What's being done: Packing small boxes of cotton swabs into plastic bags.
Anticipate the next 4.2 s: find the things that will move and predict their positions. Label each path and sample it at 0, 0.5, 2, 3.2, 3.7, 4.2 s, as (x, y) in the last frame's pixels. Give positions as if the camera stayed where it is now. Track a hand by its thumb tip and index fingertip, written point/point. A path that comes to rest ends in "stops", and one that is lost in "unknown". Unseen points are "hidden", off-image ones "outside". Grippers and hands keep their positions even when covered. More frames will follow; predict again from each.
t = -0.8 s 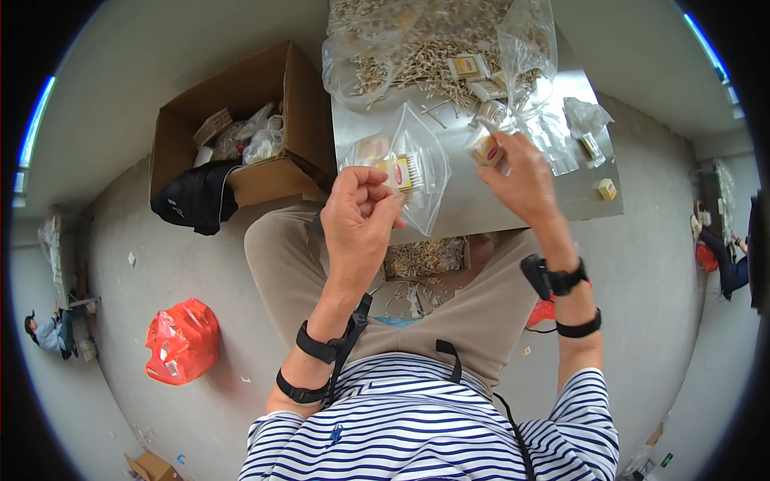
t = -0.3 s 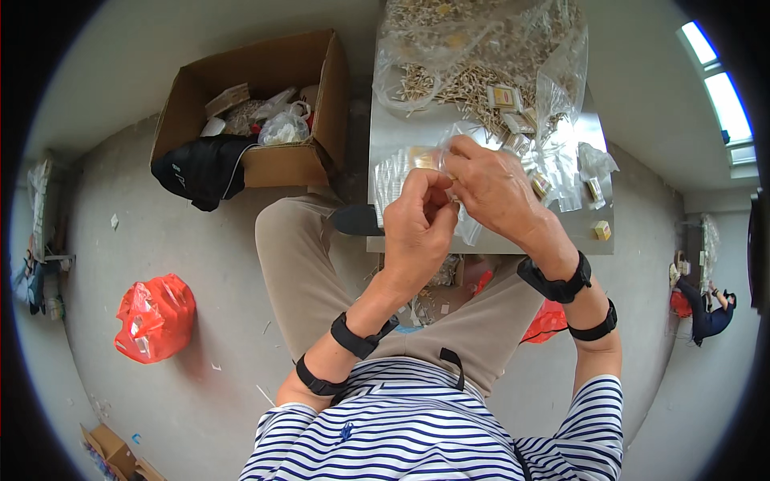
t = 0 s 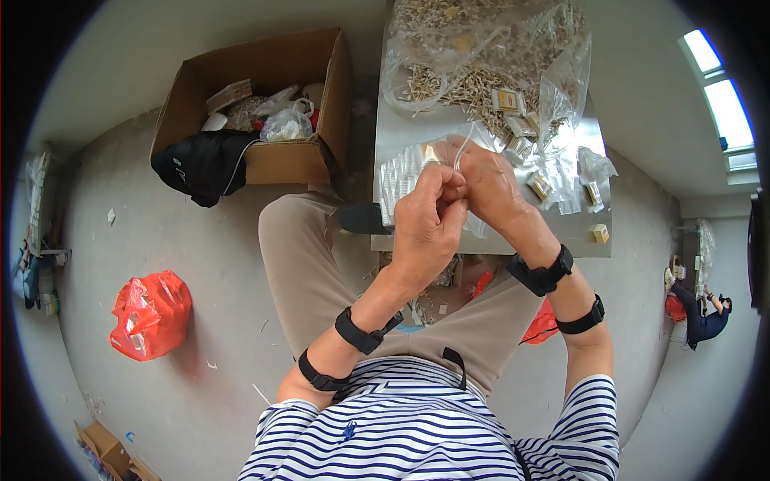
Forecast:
clear zip bag of cotton swab packs: (419, 180) (425, 180) (436, 183) (425, 179) (445, 188) (513, 177)
left hand: (459, 200)/(459, 186) (459, 199)/(454, 184) (430, 179)/(433, 164) (422, 192)/(423, 176) (438, 179)/(443, 164) (503, 171)/(504, 154)
right hand: (457, 180)/(451, 160) (465, 202)/(457, 165) (471, 148)/(479, 159) (472, 156)/(479, 164) (493, 136)/(492, 141) (547, 144)/(543, 148)

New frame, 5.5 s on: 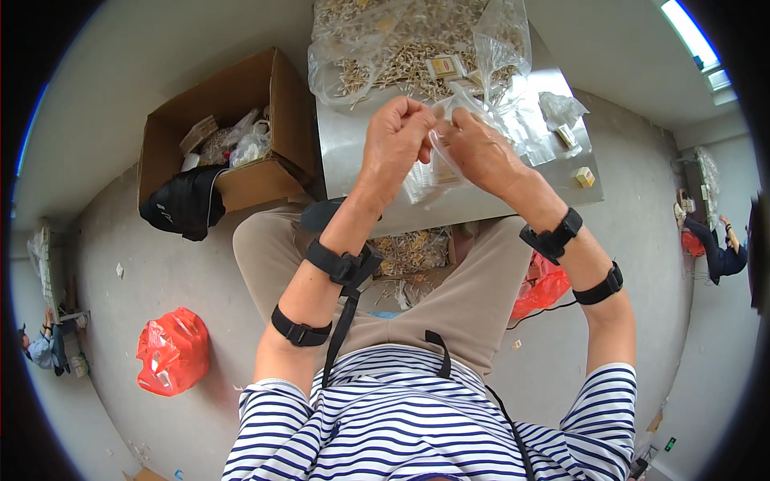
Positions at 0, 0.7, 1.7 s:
left hand: (430, 116)/(430, 122) (369, 148)/(368, 147) (442, 68)/(448, 37)
right hand: (450, 149)/(451, 137) (498, 83)/(498, 81) (463, 70)/(458, 51)

